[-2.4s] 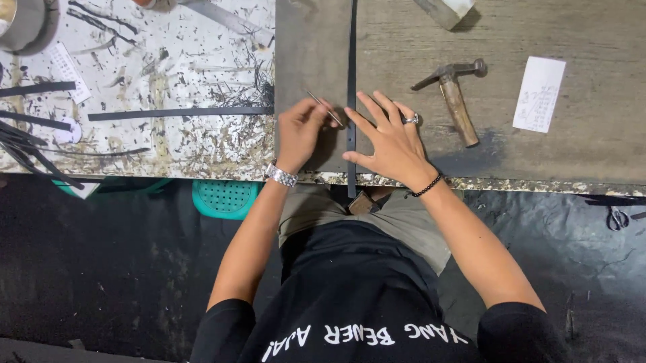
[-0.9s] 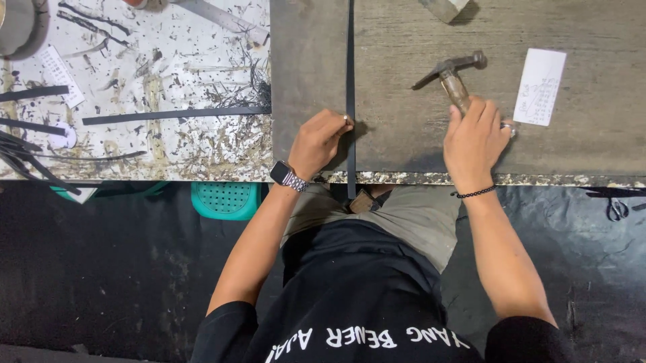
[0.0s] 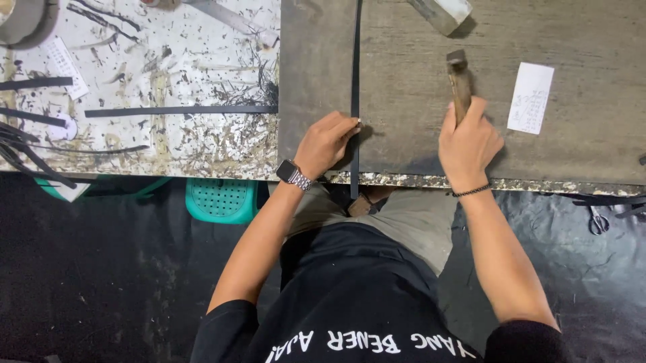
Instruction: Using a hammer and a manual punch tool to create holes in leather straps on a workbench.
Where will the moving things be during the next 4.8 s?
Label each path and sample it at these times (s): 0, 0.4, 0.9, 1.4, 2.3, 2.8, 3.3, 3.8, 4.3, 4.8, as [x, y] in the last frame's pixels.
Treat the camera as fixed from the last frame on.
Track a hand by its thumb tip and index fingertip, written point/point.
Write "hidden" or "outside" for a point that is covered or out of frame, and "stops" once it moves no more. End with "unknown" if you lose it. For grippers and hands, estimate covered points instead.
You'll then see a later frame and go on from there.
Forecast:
wooden-handled hammer: [460, 89] [437, 91] [437, 91] [437, 91] [429, 124] [450, 88] [443, 85] stops
thin metal hole punch: [357, 124] [355, 123] [335, 107] [344, 111] [354, 122] [357, 123] [345, 111] [344, 112] [347, 114] [348, 123]
left hand: [353, 128]/[358, 126] [358, 126]/[355, 128] [337, 105]/[341, 109] [349, 112]/[351, 118] [348, 125]/[355, 126] [349, 125]/[358, 123] [348, 109]/[350, 119] [347, 111]/[349, 118] [351, 116]/[353, 118] [349, 123]/[353, 129]
right hand: [454, 106]/[468, 108] [354, 143]/[349, 108] [346, 159]/[352, 113] [345, 159]/[354, 112] [395, 148]/[406, 146] [435, 107]/[457, 112] [348, 155]/[352, 113] [347, 169]/[355, 119] [346, 168]/[356, 120] [408, 112]/[434, 86]

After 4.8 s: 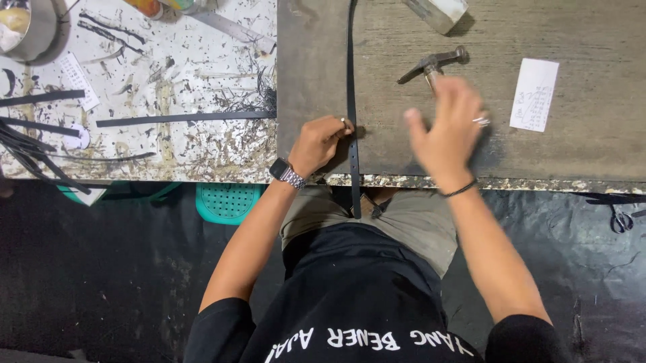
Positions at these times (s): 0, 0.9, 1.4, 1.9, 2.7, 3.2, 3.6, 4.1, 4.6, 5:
wooden-handled hammer: [437, 83] [444, 106] [440, 88] [440, 88] [440, 88] [434, 105] [416, 141] [457, 79] stops
thin metal hole punch: [346, 124] [355, 128] [349, 126] [340, 110] [346, 113] [356, 119] [355, 120] [355, 122] [342, 110] [340, 111]
left hand: [347, 124]/[351, 130] [344, 129]/[354, 128] [346, 125]/[352, 128] [344, 111]/[345, 118] [350, 118]/[351, 121] [345, 125]/[355, 124] [344, 125]/[355, 122] [345, 126]/[354, 124] [335, 103]/[339, 110] [346, 111]/[345, 120]
right hand: [406, 112]/[431, 85] [434, 122]/[448, 127] [351, 145]/[352, 112] [347, 155]/[353, 116] [347, 153]/[357, 116] [428, 120]/[436, 129] [434, 151]/[442, 155] [412, 115]/[428, 83] [352, 146]/[354, 110] [348, 157]/[353, 115]

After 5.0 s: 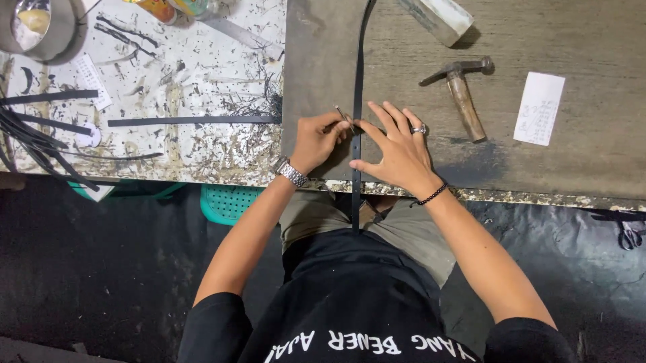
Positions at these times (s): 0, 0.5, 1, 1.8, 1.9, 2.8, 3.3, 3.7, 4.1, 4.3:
wooden-handled hammer: [461, 93] [461, 93] [461, 93] [418, 135] [453, 120] [451, 96] [451, 96] [451, 96] [449, 111] [431, 125]
thin metal hole punch: [344, 118] [347, 118] [356, 124] [360, 132] [360, 128] [344, 113] [347, 114] [351, 116] [358, 126] [356, 119]
left hand: [350, 119]/[349, 128] [352, 121]/[352, 124] [353, 132]/[355, 133] [354, 134]/[361, 131] [355, 134]/[360, 131] [347, 113]/[348, 119] [351, 118]/[350, 123] [354, 122]/[354, 124] [346, 128]/[354, 130] [345, 127]/[354, 129]
right hand: [350, 164]/[357, 122] [350, 163]/[361, 124] [440, 110]/[471, 91] [412, 155]/[432, 166] [436, 138]/[455, 149] [345, 162]/[353, 114] [344, 164]/[354, 113] [359, 150]/[372, 106] [443, 128]/[458, 127] [427, 137]/[440, 138]

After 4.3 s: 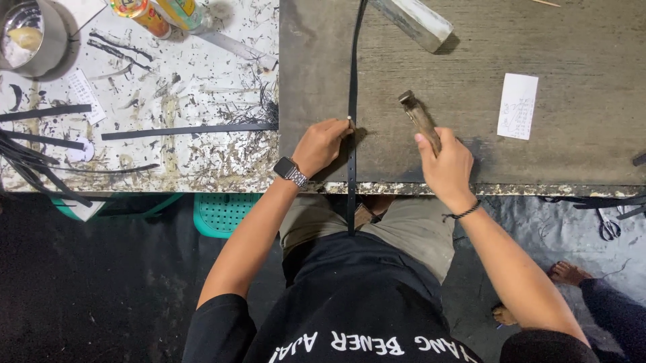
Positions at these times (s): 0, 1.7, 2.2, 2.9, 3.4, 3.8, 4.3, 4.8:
wooden-handled hammer: [422, 124] [400, 136] [442, 104] stops
left hand: [341, 130]/[349, 132] [344, 133]/[353, 130] [351, 133]/[351, 132] [346, 118]/[347, 123] [347, 121]/[348, 124] [346, 121]/[347, 122] [347, 125]/[347, 126] [344, 131]/[354, 127]
right hand: [418, 135]/[430, 136] [390, 151]/[407, 148] [348, 150]/[350, 114] [344, 165]/[353, 118] [344, 165]/[354, 119] [344, 165]/[353, 119] [343, 165]/[353, 118] [441, 120]/[458, 115]

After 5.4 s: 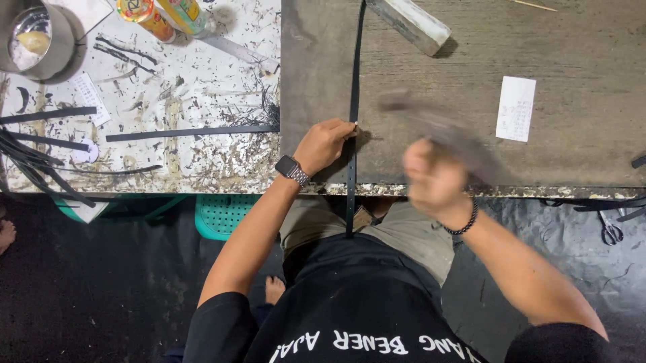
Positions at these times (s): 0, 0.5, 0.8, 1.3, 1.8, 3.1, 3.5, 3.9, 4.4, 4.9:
wooden-handled hammer: [436, 149] [435, 106] [435, 106] [435, 106] [435, 106] [435, 106] [436, 107] [408, 134] [430, 109] [430, 108]
thin metal hole punch: [355, 126] [356, 127] [344, 117] [341, 110] [344, 110] [348, 115] [355, 125] [355, 122] [354, 123] [347, 116]
left hand: [343, 133]/[353, 132] [349, 132]/[354, 131] [339, 114]/[343, 119] [344, 111]/[345, 116] [349, 114]/[348, 118] [349, 120]/[351, 124] [344, 126]/[352, 125] [343, 127]/[352, 125] [346, 127]/[353, 125] [344, 119]/[347, 122]
right hand: [398, 156]/[404, 152] [412, 122]/[431, 99] [352, 151]/[357, 117] [351, 156]/[356, 121] [350, 155]/[357, 121] [352, 153]/[358, 122] [431, 122]/[447, 113] [403, 150]/[407, 155] [421, 123]/[432, 137] [352, 146]/[353, 112]

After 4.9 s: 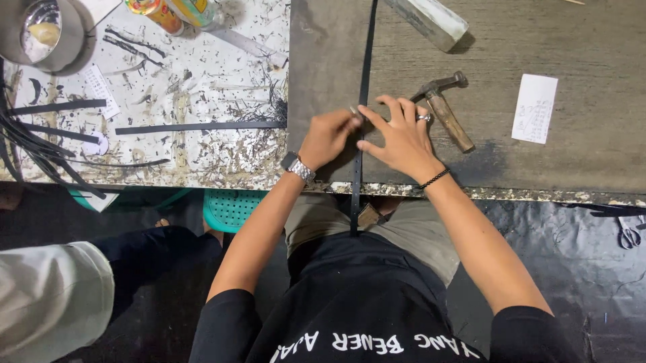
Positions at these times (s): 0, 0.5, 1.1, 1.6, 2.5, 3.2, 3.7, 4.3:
wooden-handled hammer: [442, 109] [442, 109] [442, 109] [446, 109] [435, 125] [447, 103] [452, 101] [452, 101]
thin metal hole punch: [355, 114] [348, 106] [351, 110] [359, 114] [365, 118] [364, 118] [327, 84] [345, 99]
left hand: [352, 117]/[355, 120] [352, 105]/[353, 107] [355, 110]/[355, 111] [353, 119]/[359, 120] [355, 122]/[364, 123] [356, 123]/[364, 120] [315, 71]/[325, 80] [360, 174]/[346, 186]
right hand: [360, 144]/[362, 109] [357, 152]/[364, 116] [358, 153]/[366, 117] [446, 126]/[462, 117] [430, 148]/[438, 145] [436, 121]/[455, 104] [359, 150]/[362, 118] [359, 149]/[362, 126]

